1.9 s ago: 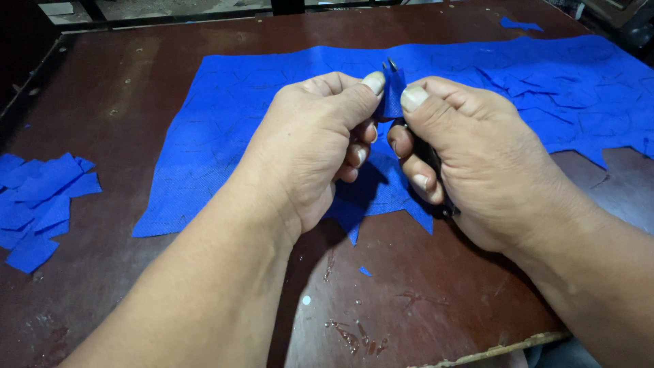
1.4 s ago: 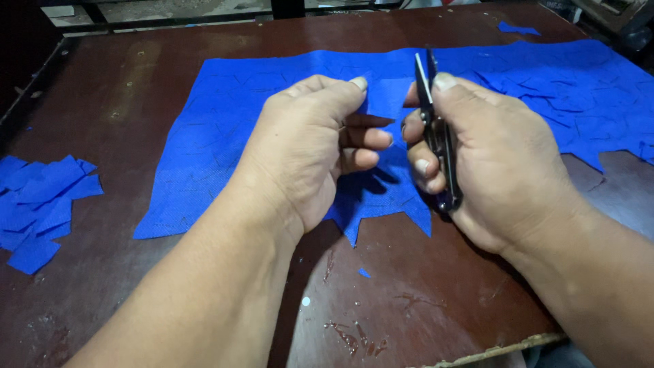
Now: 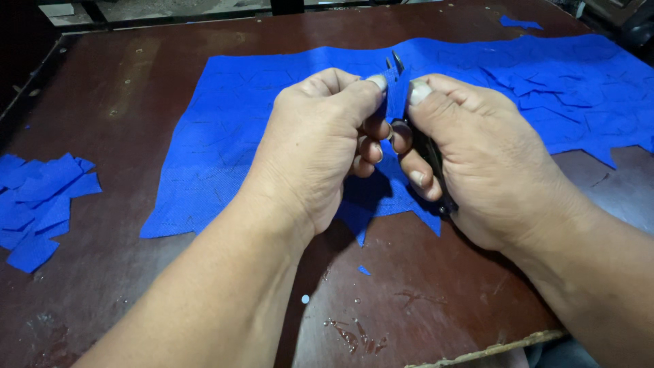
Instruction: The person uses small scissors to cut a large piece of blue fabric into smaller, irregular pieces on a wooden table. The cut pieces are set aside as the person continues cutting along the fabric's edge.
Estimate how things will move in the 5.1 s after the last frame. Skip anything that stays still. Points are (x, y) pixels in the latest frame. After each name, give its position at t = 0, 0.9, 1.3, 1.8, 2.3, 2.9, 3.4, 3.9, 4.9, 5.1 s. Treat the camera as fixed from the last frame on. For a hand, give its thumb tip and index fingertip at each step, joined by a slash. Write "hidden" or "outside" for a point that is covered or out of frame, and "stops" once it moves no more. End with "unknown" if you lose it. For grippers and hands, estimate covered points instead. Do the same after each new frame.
small black thread scissors: (420, 138) (412, 128) (431, 132) (434, 129) (428, 131) (421, 135) (413, 145) (412, 147) (417, 143) (423, 139)
small blue fabric pentagon: (394, 94) (393, 95) (388, 81) (368, 83) (366, 86) (352, 85) (353, 94) (356, 95) stops
left hand: (383, 77)/(369, 103) (390, 77)/(376, 106) (385, 82)/(367, 98) (369, 88)/(354, 92) (361, 72)/(353, 82) (351, 74)/(350, 78) (358, 74)/(349, 76) (363, 81)/(349, 84) (368, 85)/(355, 87) (361, 82)/(353, 78)
right hand: (411, 86)/(411, 125) (402, 88)/(399, 124) (425, 78)/(414, 116) (433, 77)/(404, 94) (421, 81)/(396, 98) (414, 85)/(384, 109) (397, 95)/(390, 131) (396, 99)/(397, 140) (395, 94)/(390, 121) (408, 90)/(387, 109)

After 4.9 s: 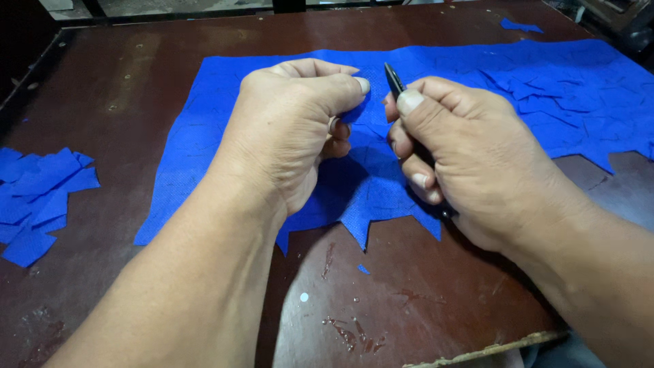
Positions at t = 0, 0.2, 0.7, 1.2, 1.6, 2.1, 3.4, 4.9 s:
small black thread scissors: (417, 143) (422, 139) (430, 131) (435, 128) (430, 132) (435, 122) (437, 122) (445, 82)
small blue fabric pentagon: (363, 94) (361, 96) (349, 105) (360, 122) (368, 136) (378, 153) (360, 132) (109, 170)
left hand: (368, 84)/(355, 85) (361, 81)/(353, 77) (332, 107)/(351, 60) (297, 113)/(303, 87) (339, 125)/(332, 119) (354, 135)/(385, 96) (333, 124)/(357, 101) (71, 176)/(112, 140)
right hand: (396, 94)/(390, 120) (409, 89)/(387, 108) (427, 80)/(394, 101) (439, 75)/(404, 95) (426, 83)/(398, 101) (394, 115)/(404, 94) (403, 104)/(400, 83) (437, 95)/(427, 82)

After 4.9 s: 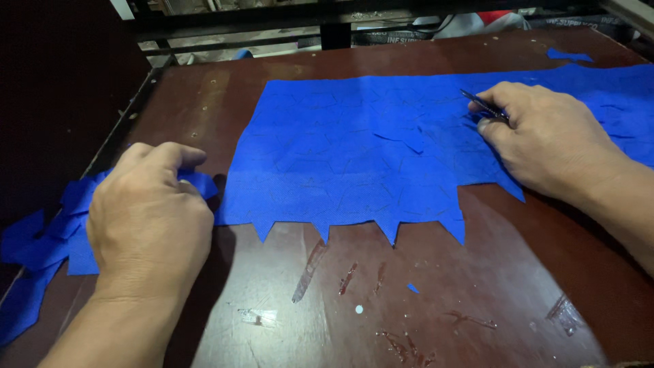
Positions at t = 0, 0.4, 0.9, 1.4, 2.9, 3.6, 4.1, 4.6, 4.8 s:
small black thread scissors: (493, 110) (494, 111) (495, 112) (495, 112) (442, 125) (467, 81) (503, 178) (467, 190) (465, 195)
large blue fabric sheet: (455, 138) (455, 138) (455, 138) (455, 138) (415, 125) (426, 109) (444, 111) (454, 105) (462, 105)
small blue fabric pentagon: (198, 185) (194, 186) (190, 188) (183, 187) (191, 192) stops
left hand: (171, 189)/(201, 161) (166, 196)/(196, 162) (162, 197)/(189, 161) (151, 200)/(179, 161) (311, 166)/(296, 153) (430, 116)/(433, 146) (383, 123)/(385, 130) (387, 145)/(383, 146) (389, 154)/(388, 152)
right hand: (484, 123)/(474, 110) (486, 124)/(477, 110) (485, 123)/(477, 112) (486, 123)/(477, 111) (421, 142)/(427, 128) (434, 101)/(441, 114) (475, 103)/(439, 153) (440, 147)/(413, 171) (439, 150)/(416, 174)

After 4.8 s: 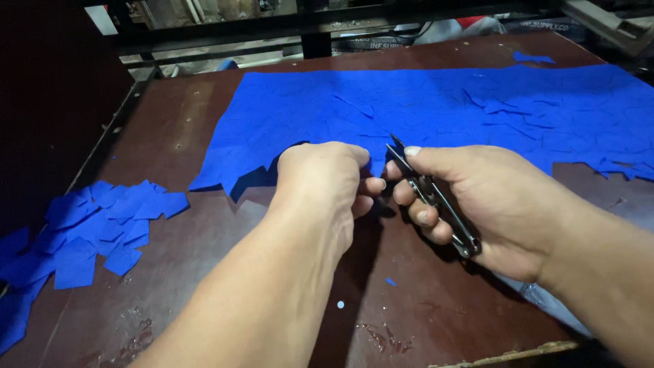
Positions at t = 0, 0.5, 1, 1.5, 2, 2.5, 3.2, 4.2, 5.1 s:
small black thread scissors: (433, 194) (430, 197) (434, 203) (432, 194) (428, 193) (425, 195) (421, 186) (460, 142) (438, 143)
large blue fabric sheet: (411, 114) (408, 114) (405, 114) (407, 115) (407, 117) (407, 118) (404, 116) (389, 113) (381, 113)
left hand: (362, 159)/(361, 157) (360, 146)/(345, 150) (365, 146)/(342, 148) (373, 152)/(365, 158) (376, 153)/(362, 160) (377, 151)/(363, 159) (382, 156)/(369, 163) (361, 151)/(365, 156) (372, 153)/(383, 150)
right hand: (408, 154)/(388, 177) (408, 153)/(388, 179) (407, 159)/(387, 186) (407, 152)/(395, 174) (404, 164)/(402, 181) (401, 163)/(407, 183) (396, 142)/(402, 172) (415, 125)/(411, 167) (396, 135)/(406, 165)

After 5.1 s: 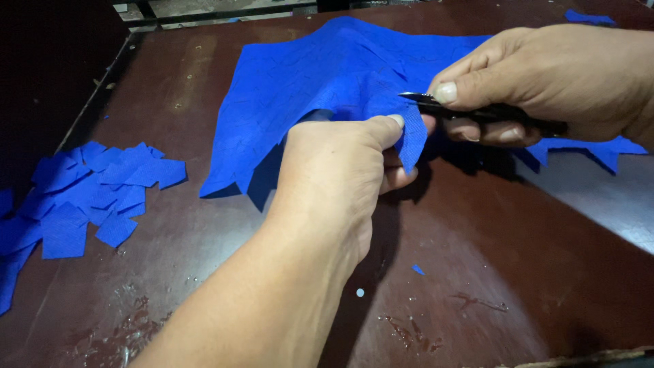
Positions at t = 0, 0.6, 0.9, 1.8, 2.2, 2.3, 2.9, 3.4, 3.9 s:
small black thread scissors: (482, 111) (477, 108) (480, 109) (476, 106) (466, 108) (466, 109) (466, 106) (455, 110) (452, 105)
large blue fabric sheet: (414, 74) (410, 69) (414, 70) (405, 74) (403, 73) (402, 72) (403, 68) (398, 72) (394, 71)
left hand: (408, 119)/(421, 116) (405, 124)/(417, 117) (408, 127)/(417, 120) (399, 121)/(392, 125) (390, 107)/(393, 119) (389, 111)/(391, 124) (399, 124)/(389, 134) (399, 120)/(392, 129) (406, 121)/(394, 126)
right hand: (431, 100)/(439, 137) (432, 94)/(434, 132) (432, 98)/(431, 136) (424, 94)/(451, 137) (417, 91)/(457, 133) (424, 97)/(452, 135) (412, 91)/(456, 134) (403, 94)/(439, 133) (402, 93)/(438, 122)

